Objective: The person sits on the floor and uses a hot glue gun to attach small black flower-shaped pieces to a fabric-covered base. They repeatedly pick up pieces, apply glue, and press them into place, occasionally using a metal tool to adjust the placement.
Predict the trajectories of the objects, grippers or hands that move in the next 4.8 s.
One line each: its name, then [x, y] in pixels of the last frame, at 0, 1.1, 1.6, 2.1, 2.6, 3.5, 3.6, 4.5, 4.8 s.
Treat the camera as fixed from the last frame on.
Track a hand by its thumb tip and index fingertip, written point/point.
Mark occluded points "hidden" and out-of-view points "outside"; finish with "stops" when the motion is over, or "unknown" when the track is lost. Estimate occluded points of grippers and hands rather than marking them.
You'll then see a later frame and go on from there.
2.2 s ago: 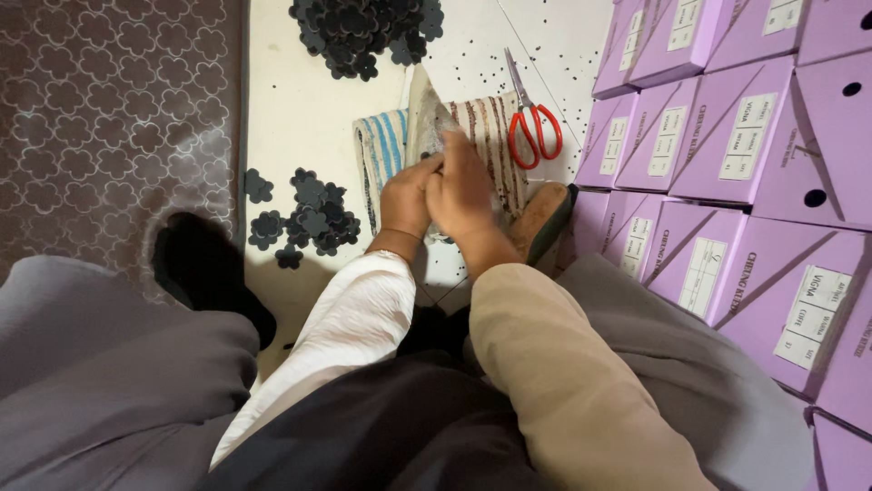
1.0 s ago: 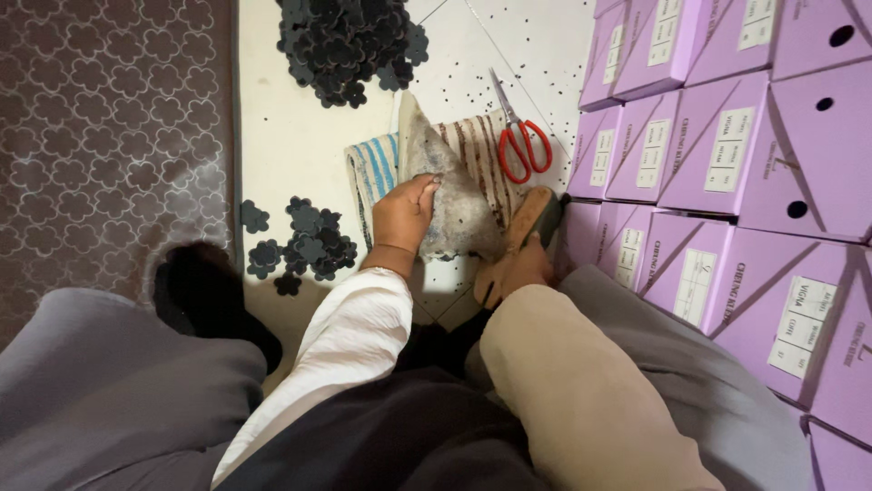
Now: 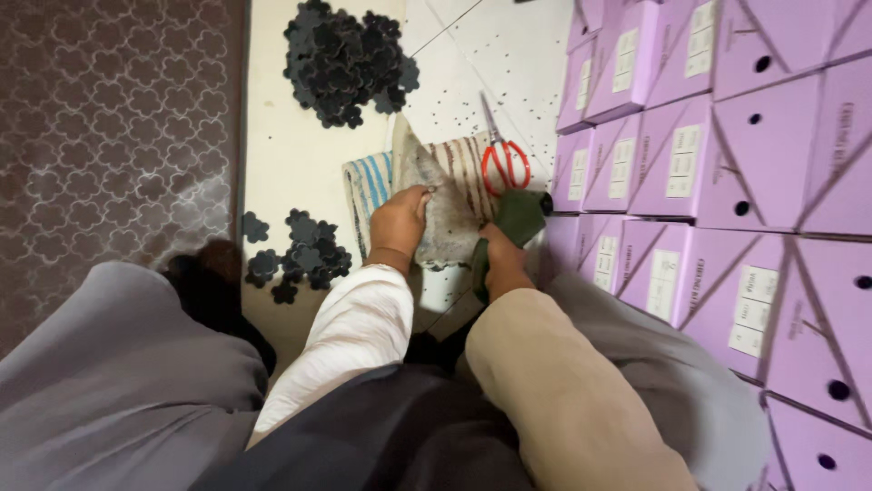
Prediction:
green shoe last: [511, 226] [441, 212] [467, 209] [461, 210] [480, 256] [481, 267] [473, 294] stops
thin metal punch tool: [428, 191] [402, 235] [415, 245] [421, 257] [413, 268] [390, 287] [394, 292] [459, 441] [480, 454]
black flower-shaped piece: hidden hidden hidden hidden hidden hidden hidden [415, 317] [432, 348]
left hand: [429, 196]/[427, 190] [397, 240]/[397, 235] [410, 250]/[410, 246] [415, 261]/[416, 258] [410, 274]/[409, 270] [380, 297]/[385, 286] [383, 301]/[388, 287] [429, 333]/[409, 319] [446, 355]/[421, 347]
right hand: [483, 232]/[493, 236] [401, 278]/[424, 252] [422, 279]/[445, 246] [427, 295]/[489, 263] [450, 298]/[487, 287] [463, 295]/[488, 281] [424, 296]/[440, 269] [477, 461]/[486, 436] [497, 477]/[522, 465]

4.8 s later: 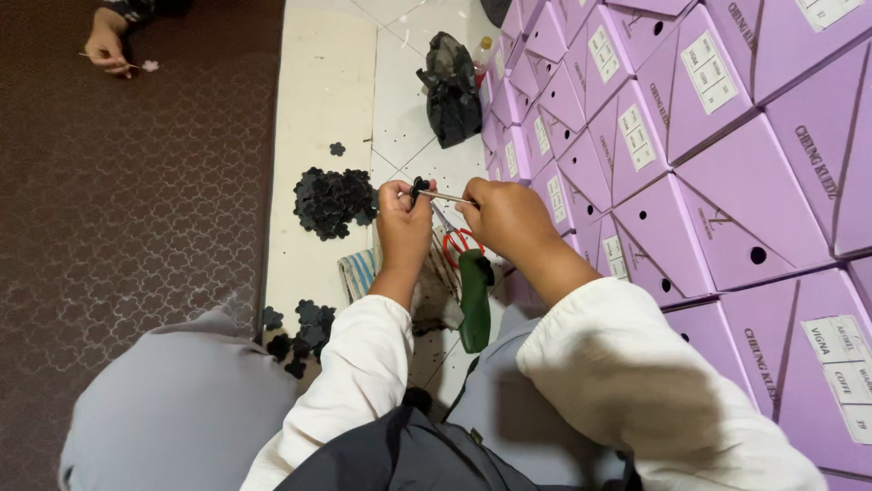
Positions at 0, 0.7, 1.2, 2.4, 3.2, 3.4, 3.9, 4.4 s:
thin metal punch tool: [446, 196] [446, 198] [428, 206] [452, 195] [476, 185] [476, 202] [465, 203] [467, 198]
black flower-shaped piece: [418, 190] [427, 188] [407, 190] [334, 241] hidden hidden hidden hidden
left hand: [427, 191]/[413, 192] [426, 198]/[419, 188] [405, 199]/[394, 189] [342, 242]/[338, 247] [272, 316]/[261, 315] [282, 309]/[265, 298] [273, 306]/[263, 297] [290, 300]/[286, 304]
right hand: [458, 207]/[472, 206] [454, 209]/[464, 206] [440, 206]/[450, 223] [470, 209]/[472, 218] [495, 198]/[496, 210] [496, 214]/[498, 224] [486, 216]/[485, 228] [486, 210]/[487, 222]

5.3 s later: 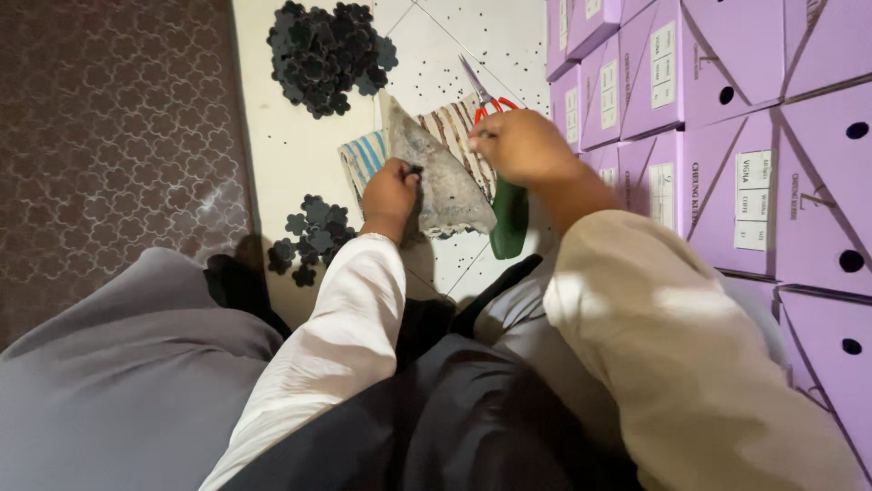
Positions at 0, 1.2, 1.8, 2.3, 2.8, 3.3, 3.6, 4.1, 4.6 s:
green shoe last: [510, 218] [510, 218] [510, 218] [510, 218] [510, 218] [510, 218] [510, 218] [510, 218] [511, 180]
thin metal punch tool: [476, 135] [419, 165] [416, 166] [418, 170] [422, 175] [422, 177] [415, 177] [419, 170] [414, 165]
left hand: [415, 176]/[404, 172] [405, 177]/[378, 169] [408, 175]/[377, 173] [404, 180]/[378, 175] [410, 180]/[381, 177] [404, 186]/[380, 176] [416, 183]/[410, 166] [416, 177]/[417, 166] [417, 168]/[415, 160]
right hand: [472, 143]/[473, 135] [424, 168]/[423, 164] [422, 166]/[422, 164] [425, 173]/[428, 175] [427, 182]/[428, 179] [426, 181]/[428, 178] [424, 183]/[427, 177] [447, 162]/[471, 153] [496, 196]/[530, 202]

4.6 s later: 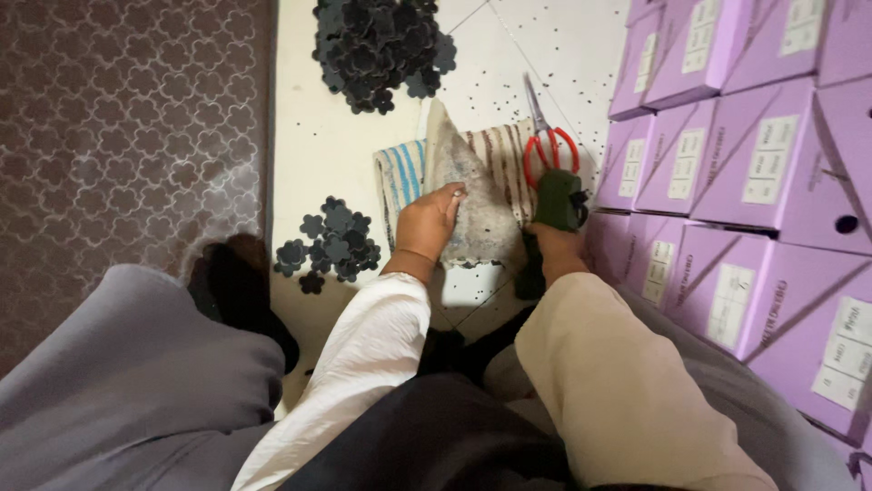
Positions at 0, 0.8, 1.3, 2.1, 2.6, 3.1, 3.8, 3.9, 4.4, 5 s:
green shoe last: [553, 218] [518, 180] [484, 185] [456, 229] [473, 213] [461, 216] [468, 182] [503, 159] [525, 204] [551, 225]
left hand: [464, 195]/[462, 185] [461, 192]/[460, 184] [461, 193]/[461, 187] [463, 190]/[461, 191] [460, 189]/[459, 187] [455, 192]/[456, 189] [454, 192]/[453, 188] [450, 198]/[448, 194] [450, 198]/[447, 193] [441, 201]/[429, 165]
right hand: [528, 224]/[559, 235] [508, 201]/[534, 175] [487, 229]/[525, 175] [457, 240]/[491, 192] [464, 242]/[501, 188] [455, 241]/[493, 194] [457, 221]/[501, 173] [454, 222]/[485, 188] [502, 220]/[519, 221] [459, 206]/[466, 178]

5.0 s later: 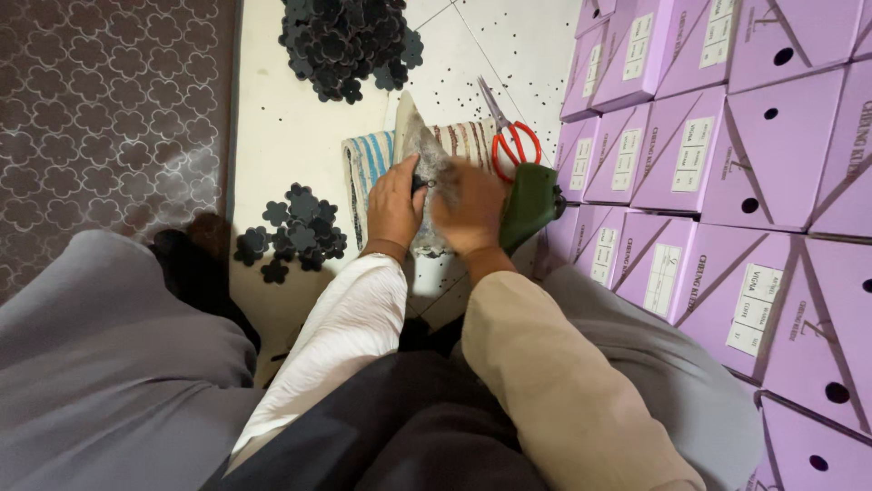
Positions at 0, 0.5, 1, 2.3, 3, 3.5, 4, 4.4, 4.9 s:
thin metal punch tool: [432, 183] [444, 184] [467, 172] hidden [435, 202] [434, 209] [432, 209] [433, 210] [442, 206]
black flower-shaped piece: [418, 183] [426, 172] [458, 152] [379, 66] hidden hidden hidden hidden hidden
black flower-shaped piece: hidden hidden hidden hidden hidden [275, 209] [270, 211] [410, 170] [416, 190]
left hand: [423, 191]/[413, 156] [428, 176]/[423, 165] [454, 163]/[449, 157] [378, 85]/[370, 78] [214, 210]/[198, 194] [280, 217]/[268, 213] [281, 218]/[266, 209] [387, 175]/[395, 165] [406, 193]/[409, 175]
right hand: [442, 194]/[449, 168] [449, 193]/[454, 187] [483, 187]/[486, 192] [462, 204]/[450, 228] [436, 222]/[442, 228] [431, 227]/[442, 233] [430, 228]/[442, 233] [432, 233]/[438, 227] [436, 204]/[443, 199]

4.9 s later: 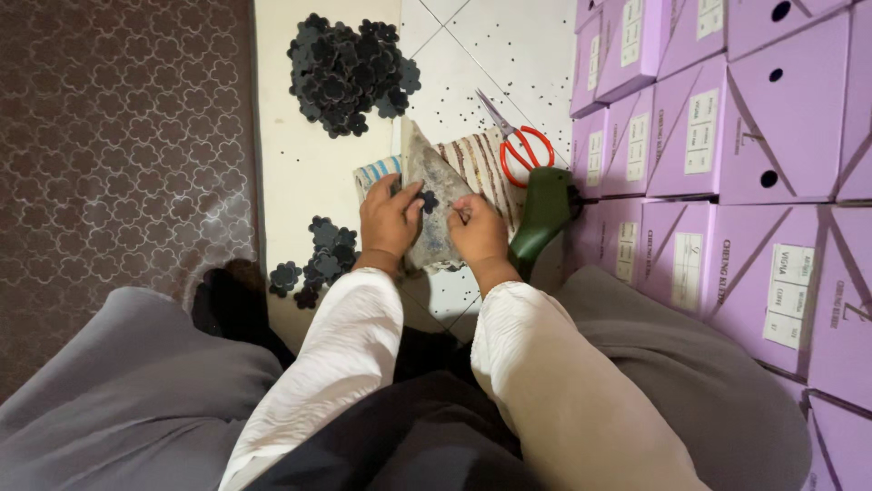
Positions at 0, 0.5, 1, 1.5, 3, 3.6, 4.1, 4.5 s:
thin metal punch tool: [456, 213] [455, 205] [450, 192] [445, 197] stops
left hand: [418, 205]/[418, 187] [424, 196]/[422, 197] [424, 201]/[407, 187] [420, 199]/[419, 182] [422, 202]/[397, 187] stops
right hand: [450, 212]/[457, 206] [455, 204]/[459, 201] [450, 194]/[452, 190] [446, 199]/[450, 195] [440, 201]/[443, 196] stops

